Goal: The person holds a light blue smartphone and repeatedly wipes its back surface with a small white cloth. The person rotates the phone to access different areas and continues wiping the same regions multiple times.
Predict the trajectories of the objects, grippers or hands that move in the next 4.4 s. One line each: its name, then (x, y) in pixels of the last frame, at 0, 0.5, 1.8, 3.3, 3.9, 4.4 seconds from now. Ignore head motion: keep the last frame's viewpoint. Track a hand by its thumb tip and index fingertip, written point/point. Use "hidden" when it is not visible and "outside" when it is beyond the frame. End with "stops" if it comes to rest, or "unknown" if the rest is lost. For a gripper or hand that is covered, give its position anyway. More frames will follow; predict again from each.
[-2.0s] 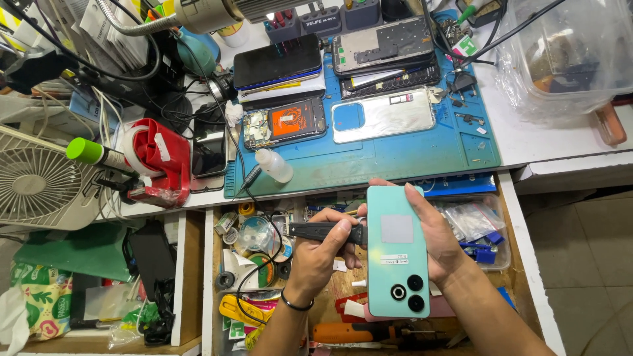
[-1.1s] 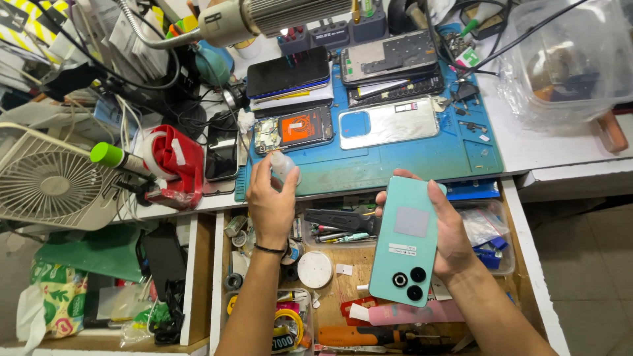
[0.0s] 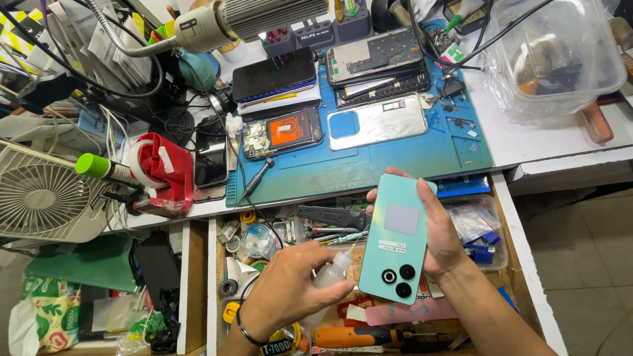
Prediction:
light blue smartphone: (398, 237) (401, 234) (400, 238) (396, 252) (393, 255) (399, 242)
black-handled pry knife: (332, 217) (332, 217) (332, 217) (331, 255) (328, 261) (334, 238)
small translucent squeeze bottle: (331, 273) (269, 201) (290, 171) stops
left hand: (352, 285)/(343, 271) (273, 204)/(258, 185) (338, 251)/(338, 249) (336, 240)/(354, 250) (332, 248)/(349, 257) (341, 235)/(347, 228)
right hand: (418, 180)/(385, 173) (425, 177)/(393, 167) (424, 178)/(389, 171) (404, 186)/(371, 187) (399, 189)/(366, 193) (428, 182)/(382, 182)

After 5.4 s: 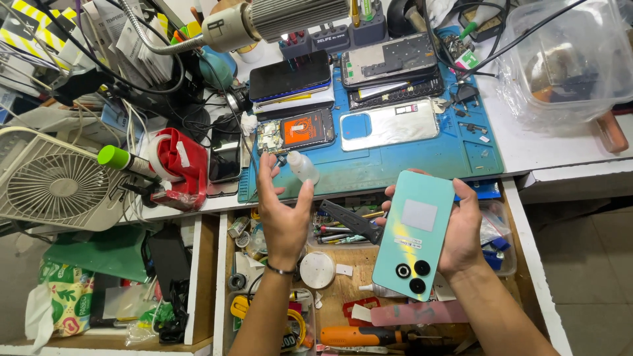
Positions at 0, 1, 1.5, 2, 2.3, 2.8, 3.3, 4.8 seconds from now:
light blue smartphone: (413, 234) (415, 231) (416, 231) (413, 232) (418, 231) (405, 239) (400, 202) (397, 210)
black-handled pry knife: (351, 221) (353, 217) (352, 214) (351, 220) (353, 220) (342, 238) (330, 214) (336, 240)
small translucent squeeze bottle: (303, 168) (343, 284) (341, 280) (294, 166) stops
left hand: (307, 182)/(263, 155) (361, 295)/(350, 280) (359, 293)/(350, 273) (303, 168)/(283, 153) (287, 191)/(278, 194) (355, 242)/(371, 243) (349, 217)/(361, 204) (365, 228)/(364, 235)
right hand: (453, 179)/(407, 176) (455, 177)/(410, 173) (457, 176)/(412, 173) (453, 176)/(407, 168) (459, 177)/(411, 166) (437, 183)/(398, 182) (403, 211)/(377, 184) (403, 207)/(372, 210)

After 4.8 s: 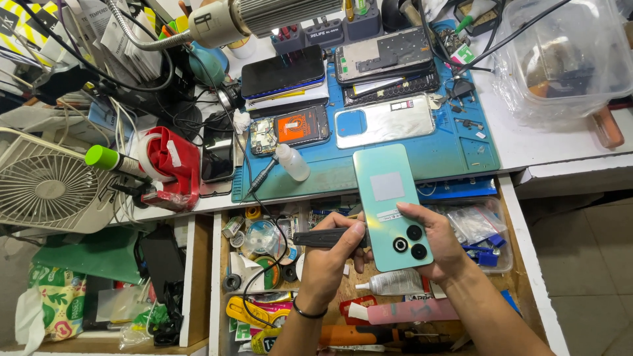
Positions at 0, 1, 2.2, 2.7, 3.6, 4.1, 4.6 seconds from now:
light blue smartphone: (393, 207) (384, 218) (388, 213) (388, 204) (387, 206) (386, 207) (384, 213)
black-handled pry knife: (330, 238) (328, 244) (331, 255) (351, 244) stops
left hand: (360, 227)/(359, 233) (356, 239)/(352, 247) (348, 262)/(352, 233) (349, 183)/(342, 157) (371, 183)/(365, 187) (368, 180)/(365, 184) (392, 172)/(375, 164)
right hand: (399, 204)/(368, 207) (390, 210)/(360, 213) (404, 200)/(362, 204) (419, 186)/(370, 189) (416, 188)/(369, 196) (413, 192)/(368, 197) (409, 196)/(365, 198)

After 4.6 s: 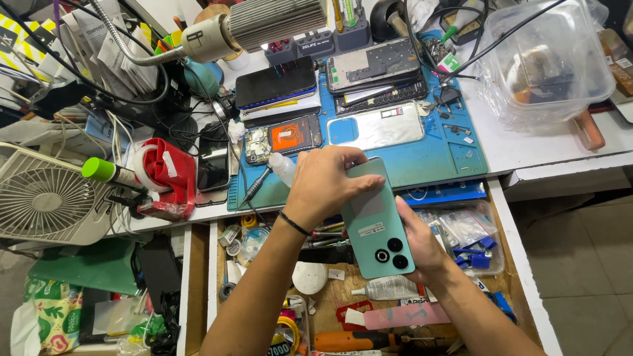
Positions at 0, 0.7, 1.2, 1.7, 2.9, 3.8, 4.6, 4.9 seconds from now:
light blue smartphone: (376, 219) (376, 221) (374, 222) (379, 211) (397, 204) (393, 207) stops
black-handled pry knife: (328, 255) (328, 255) (328, 255) (328, 255) (333, 231) (327, 237) (326, 232) (326, 232)
left hand: (382, 178)/(366, 171) (376, 180)/(369, 179) (375, 180)/(368, 184) (362, 155)/(346, 120) (355, 228)/(359, 232) (350, 233)/(354, 237) stops
right hand: (401, 202)/(358, 205) (396, 201)/(356, 211) (394, 198)/(354, 215) (407, 187)/(362, 207) (419, 181)/(367, 194) (418, 185)/(368, 194) stops

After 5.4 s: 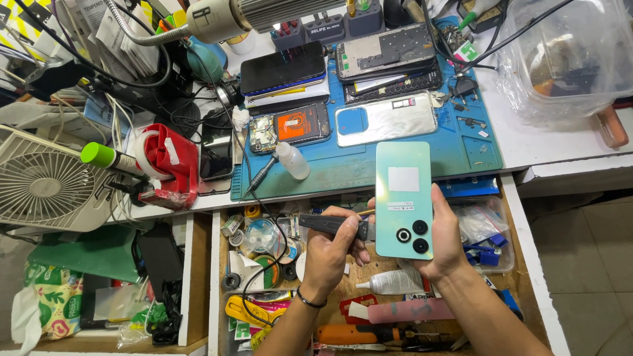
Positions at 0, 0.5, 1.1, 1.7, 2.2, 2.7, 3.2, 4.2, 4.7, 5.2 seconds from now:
light blue smartphone: (404, 200) (405, 197) (437, 180) (434, 185) (431, 187) (435, 183) (435, 189) (395, 211) (399, 206) (394, 210)
black-handled pry knife: (334, 225) (333, 219) (359, 181) (353, 186) (350, 188) (351, 187) (349, 213) (335, 237) (338, 244) (334, 258)
small translucent squeeze bottle: (293, 161) (293, 161) (295, 157) (344, 260) (344, 259) (283, 163) (289, 163) stops
left hand: (355, 220)/(359, 223) (346, 217)/(353, 207) (299, 157)/(282, 142) (353, 273)/(348, 251) (354, 274)/(348, 253) (293, 166)/(270, 149) (345, 254)/(351, 233) (363, 236)/(367, 243) (363, 238)/(370, 239) (356, 246)/(363, 251)
right hand: (434, 183)/(381, 186) (434, 180)/(393, 178) (478, 176)/(422, 159) (472, 184)/(413, 164) (470, 183)/(412, 165) (475, 181)/(416, 165) (472, 182)/(415, 163) (424, 187)/(367, 199) (429, 185)/(370, 199) (421, 187)/(366, 201)

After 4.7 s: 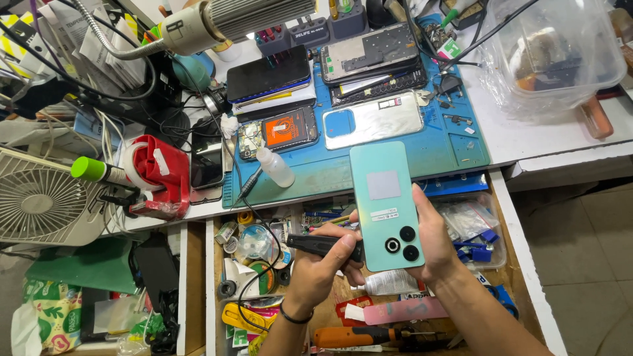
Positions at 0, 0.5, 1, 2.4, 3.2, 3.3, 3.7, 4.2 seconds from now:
light blue smartphone: (387, 206) (382, 210) (381, 212) (385, 207) (381, 212) (384, 207) (406, 190) (407, 188)
black-handled pry knife: (325, 247) (322, 261) (323, 252) (321, 254) (318, 265) (321, 263) (336, 239) (336, 239)
small translucent squeeze bottle: (275, 168) (275, 168) (275, 168) (275, 168) (275, 168) (275, 168) (275, 168) (279, 191)
left hand: (351, 240)/(359, 240) (345, 248)/(353, 252) (350, 244)/(354, 252) (348, 247)/(354, 249) (345, 255)/(350, 257) (344, 253)/(351, 251) (258, 223)/(240, 201) (290, 190)/(274, 171)
right hand: (415, 184)/(358, 201) (408, 186)/(354, 202) (405, 187)/(354, 203) (413, 184)/(356, 200) (409, 190)/(354, 205) (412, 186)/(357, 197) (440, 174)/(385, 169) (441, 173)/(388, 171)

